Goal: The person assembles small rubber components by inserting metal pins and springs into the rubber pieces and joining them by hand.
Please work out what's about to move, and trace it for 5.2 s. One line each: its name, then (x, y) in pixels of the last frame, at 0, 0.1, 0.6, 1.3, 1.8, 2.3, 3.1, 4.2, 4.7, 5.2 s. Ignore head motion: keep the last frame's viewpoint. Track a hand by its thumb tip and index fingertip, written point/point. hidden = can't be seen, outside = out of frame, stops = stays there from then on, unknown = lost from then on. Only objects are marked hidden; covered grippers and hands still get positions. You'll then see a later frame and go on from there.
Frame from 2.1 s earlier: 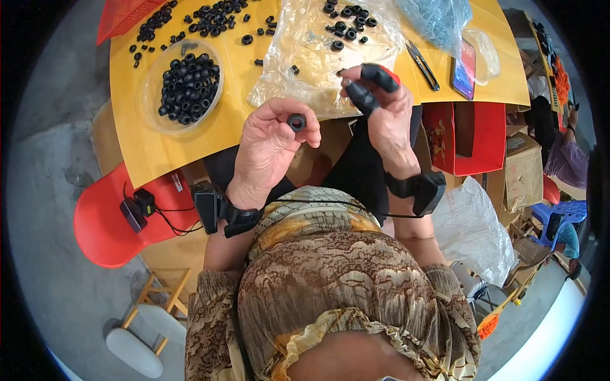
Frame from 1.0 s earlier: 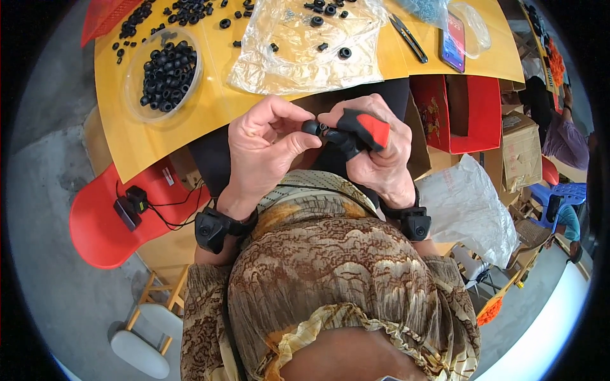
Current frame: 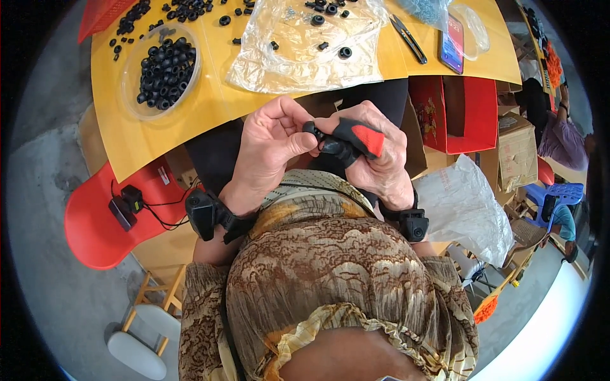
round black rubber cap: (310, 128) (311, 127) (311, 126) (294, 115) (294, 113) (296, 115) (299, 119) (304, 132) (303, 136) (303, 140)
small black pin with spring: (318, 134) (320, 133) (314, 126) (296, 116) (296, 113) (299, 116) (305, 120) hidden hidden hidden
short black sleeve: (323, 46) (323, 46) (323, 46) (323, 46) (329, 52) (335, 59) (323, 119) (316, 136) (315, 140) (314, 144)
left hand: (318, 137)/(308, 121) (317, 135)/(308, 119) (314, 133)/(309, 118) (291, 119)/(303, 109) (292, 117)/(300, 110) unknown
right hand: (332, 139)/(327, 125) (330, 140)/(326, 124) (326, 147)/(323, 130) (352, 62)/(361, 52) (334, 58)/(328, 50) (336, 62)/(333, 47) (327, 127)/(326, 110) (332, 136)/(327, 128) (321, 151)/(322, 139) (317, 154)/(320, 143)

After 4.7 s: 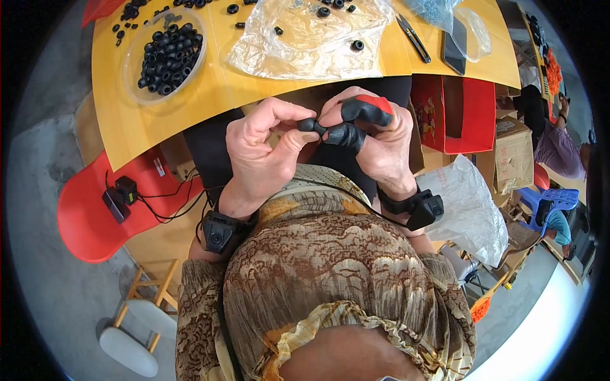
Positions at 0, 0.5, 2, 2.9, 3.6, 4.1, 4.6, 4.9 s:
round black rubber cap: (306, 125) (306, 129) (321, 144) (316, 154) (315, 150) (318, 142) (326, 130) (331, 124)
short black sleeve: (319, 129) (318, 133) (329, 151) (326, 162) (328, 159) (330, 152) (352, 140) (362, 134)
left hand: (315, 126)/(310, 116) (309, 126)/(307, 120) (332, 150)/(330, 143) (333, 172)/(327, 161) (331, 171)/(329, 157) (347, 174)/(340, 130) (352, 133)/(345, 135) (313, 110)/(341, 107)
right hand: (324, 141)/(326, 128) (320, 144)/(323, 132) (325, 153)/(317, 146) (332, 169)/(314, 153) (348, 167)/(314, 149) (345, 155)/(310, 150) (327, 149)/(310, 145) (346, 118)/(319, 127)

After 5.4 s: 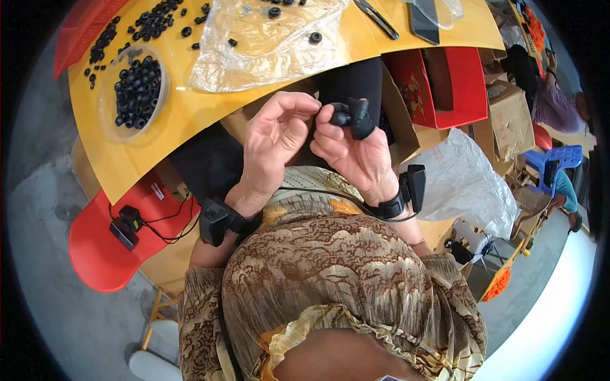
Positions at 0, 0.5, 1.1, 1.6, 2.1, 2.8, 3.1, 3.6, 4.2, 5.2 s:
round black rubber cap: (338, 118) (335, 156) (349, 162) hidden hidden hidden hidden hidden hidden hidden
short black sleeve: (348, 119) (336, 157) (350, 163) hidden hidden hidden hidden hidden hidden hidden
left hand: (304, 120)/(316, 106) (340, 163)/(336, 123) (354, 173)/(347, 129) (241, 112)/(226, 94) (125, 115)/(122, 111) (152, 94)/(147, 91) (176, 99)/(170, 98) (195, 113)/(190, 117) (235, 103)/(230, 89) (226, 100)/(233, 92)
right hand: (361, 106)/(321, 118) (339, 200)/(325, 144) (355, 209)/(339, 153) (398, 122)/(394, 114) (277, 60)/(270, 49) (274, 48)/(272, 41) (287, 25)/(291, 21) (284, 20)/(284, 13) (251, 43)/(249, 37) (233, 100)/(233, 93)

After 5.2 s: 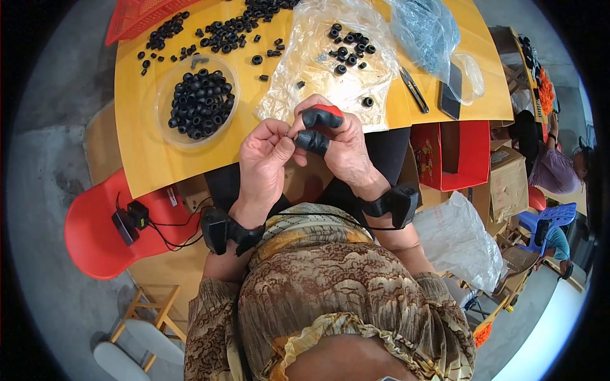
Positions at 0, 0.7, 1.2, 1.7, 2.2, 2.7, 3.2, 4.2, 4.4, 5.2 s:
small black pin: (295, 139) (300, 133) (307, 139) (313, 145) (315, 146) (314, 147) (314, 155) (333, 131) (341, 128) (372, 138)
small metal spring: (290, 137) (294, 131) (301, 139) (306, 144) (308, 148) (309, 146) (309, 153) (331, 130) (340, 126) (369, 136)
left hand: (289, 138)/(293, 132) (292, 134)/(295, 130) (303, 144)/(301, 135) (304, 152)/(301, 142) (304, 152)/(304, 145) (308, 154)/(305, 144) (303, 143)/(303, 138) (286, 99)/(282, 95) (290, 98)/(287, 94) (354, 102)/(358, 91)
right hand: (296, 140)/(298, 135) (303, 131)/(304, 127) (310, 140)/(309, 137) (317, 145)/(316, 142) (321, 147)/(318, 143) (320, 157)/(322, 143) (321, 157)/(322, 149) (335, 134)/(337, 131) (342, 131)/(342, 128) (376, 143)/(378, 139)

